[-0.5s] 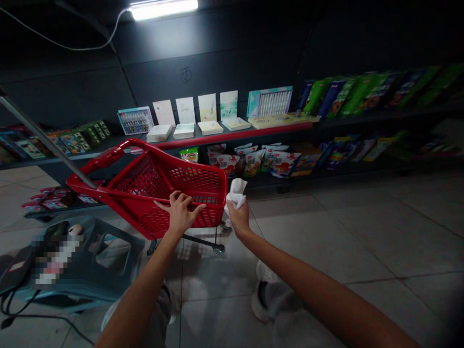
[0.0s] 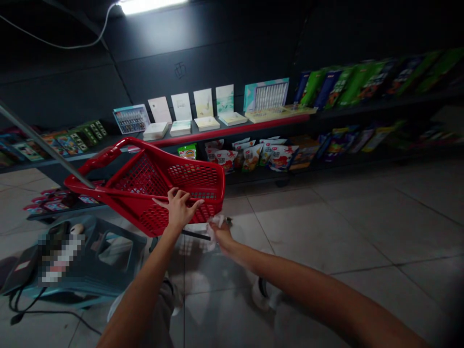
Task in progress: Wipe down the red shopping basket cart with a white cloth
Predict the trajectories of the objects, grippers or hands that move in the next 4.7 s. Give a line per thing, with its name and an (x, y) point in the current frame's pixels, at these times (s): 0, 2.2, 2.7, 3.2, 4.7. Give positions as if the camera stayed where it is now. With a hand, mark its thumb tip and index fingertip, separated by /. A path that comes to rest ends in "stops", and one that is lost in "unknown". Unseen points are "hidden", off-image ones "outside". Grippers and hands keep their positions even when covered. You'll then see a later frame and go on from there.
red shopping basket cart: (160, 189) (176, 198) (185, 193) (186, 189) (193, 186)
white cloth: (216, 230) (219, 176) (216, 181) (210, 192) (180, 183)
left hand: (202, 199)/(195, 201) (173, 217)/(172, 224) (170, 208)/(175, 209) (167, 198)/(163, 182) (170, 200)/(165, 179)
right hand: (211, 217)/(213, 215) (221, 187)/(222, 179) (223, 197)/(216, 181) (221, 205)/(211, 192) (176, 185)/(175, 179)

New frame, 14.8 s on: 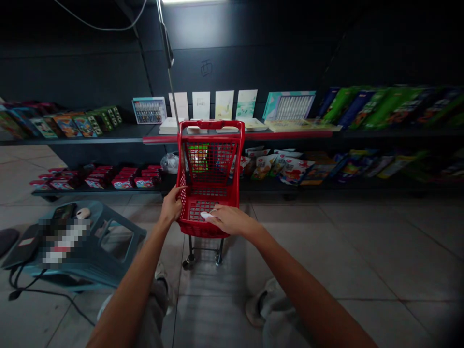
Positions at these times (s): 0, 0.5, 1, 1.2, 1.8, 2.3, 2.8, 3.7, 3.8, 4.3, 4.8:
red shopping basket cart: (210, 181) (206, 186) (205, 190) (209, 189) (214, 188) (212, 188) (212, 188) (216, 187) (216, 187) (218, 188) (220, 187)
white cloth: (207, 217) (197, 225) (184, 233) (187, 229) (205, 225) (235, 175) (234, 178) (231, 184) (238, 173) (266, 180) (192, 218)
left hand: (180, 200)/(187, 187) (170, 203)/(179, 193) (161, 198)/(164, 191) (177, 205)/(180, 203) (186, 214)/(181, 227) (169, 206)/(166, 218) (197, 218)/(190, 224) (190, 212)/(183, 217) (187, 211)/(180, 215) (189, 211)/(181, 218) (184, 208)/(183, 220)
right hand: (206, 219)/(208, 220) (199, 227)/(203, 228) (186, 235)/(192, 237) (188, 231)/(195, 232) (208, 231)/(209, 229) (240, 175)/(238, 175) unknown

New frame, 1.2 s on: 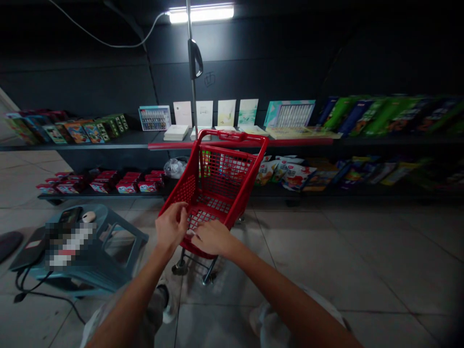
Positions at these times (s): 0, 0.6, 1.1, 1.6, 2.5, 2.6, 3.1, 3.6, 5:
red shopping basket cart: (213, 193) (218, 192) (215, 193) (215, 193) (220, 192) (219, 192) (221, 192) (224, 192) (216, 192)
white cloth: (191, 233) (209, 229) (238, 181) (237, 183) (234, 189) (241, 178) (268, 186) (196, 222) (252, 196)
left hand: (182, 208)/(185, 206) (190, 218)/(185, 231) (174, 209)/(170, 221) (201, 222)/(194, 228) (194, 216)/(187, 221) (191, 214)/(184, 219) (194, 215)/(185, 222) (189, 211)/(187, 224) (170, 201)/(169, 209)
right hand: (193, 234)/(199, 236) (212, 235)/(212, 234) (243, 180)/(241, 180) unknown

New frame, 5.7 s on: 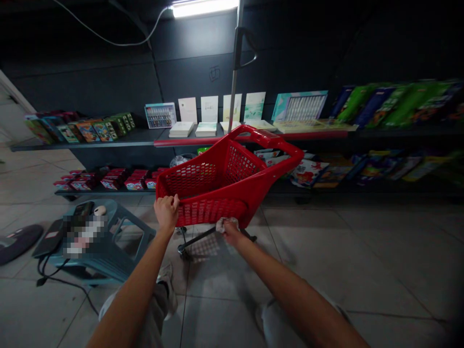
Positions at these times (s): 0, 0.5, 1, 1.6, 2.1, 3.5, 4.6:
red shopping basket cart: (223, 186) (223, 188) (222, 185) (222, 182) (220, 183) (211, 182) (207, 187)
white cloth: (225, 225) (184, 227) (242, 205) (254, 211) hidden (235, 167) (229, 166)
left hand: (177, 196)/(176, 206) (174, 197)/(176, 205) (172, 191)/(174, 192) (191, 190)/(189, 195) (187, 190)/(186, 189) (184, 182)/(172, 176) (199, 199)/(197, 190)
right hand: (212, 210)/(211, 215) (181, 219)/(185, 218) (255, 201)/(259, 198) (246, 212)/(256, 210) unknown

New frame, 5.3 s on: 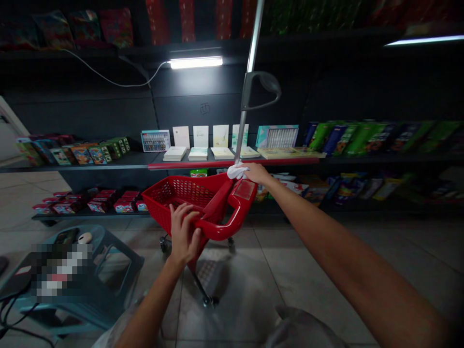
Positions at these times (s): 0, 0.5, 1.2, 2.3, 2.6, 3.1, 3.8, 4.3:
red shopping basket cart: (201, 210) (198, 209) (196, 207) (191, 217) (188, 221) (185, 226) (186, 232) (183, 237)
white cloth: (237, 171) (239, 175) (208, 218) (246, 176) (254, 134) (250, 151) (250, 198) (210, 231)
left hand: (198, 228)/(198, 215) (215, 232)/(208, 223) (208, 236)/(203, 224) (153, 234)/(163, 239) (141, 238)/(152, 244) (118, 229)/(134, 234) (178, 246)/(186, 239) (131, 236)/(145, 235)
right hand: (246, 170)/(239, 166) (248, 180)/(240, 170) (223, 226)/(205, 220) (257, 176)/(253, 167) (258, 135)/(258, 120) (250, 149)/(248, 138) (247, 198)/(246, 187) (208, 237)/(206, 226)

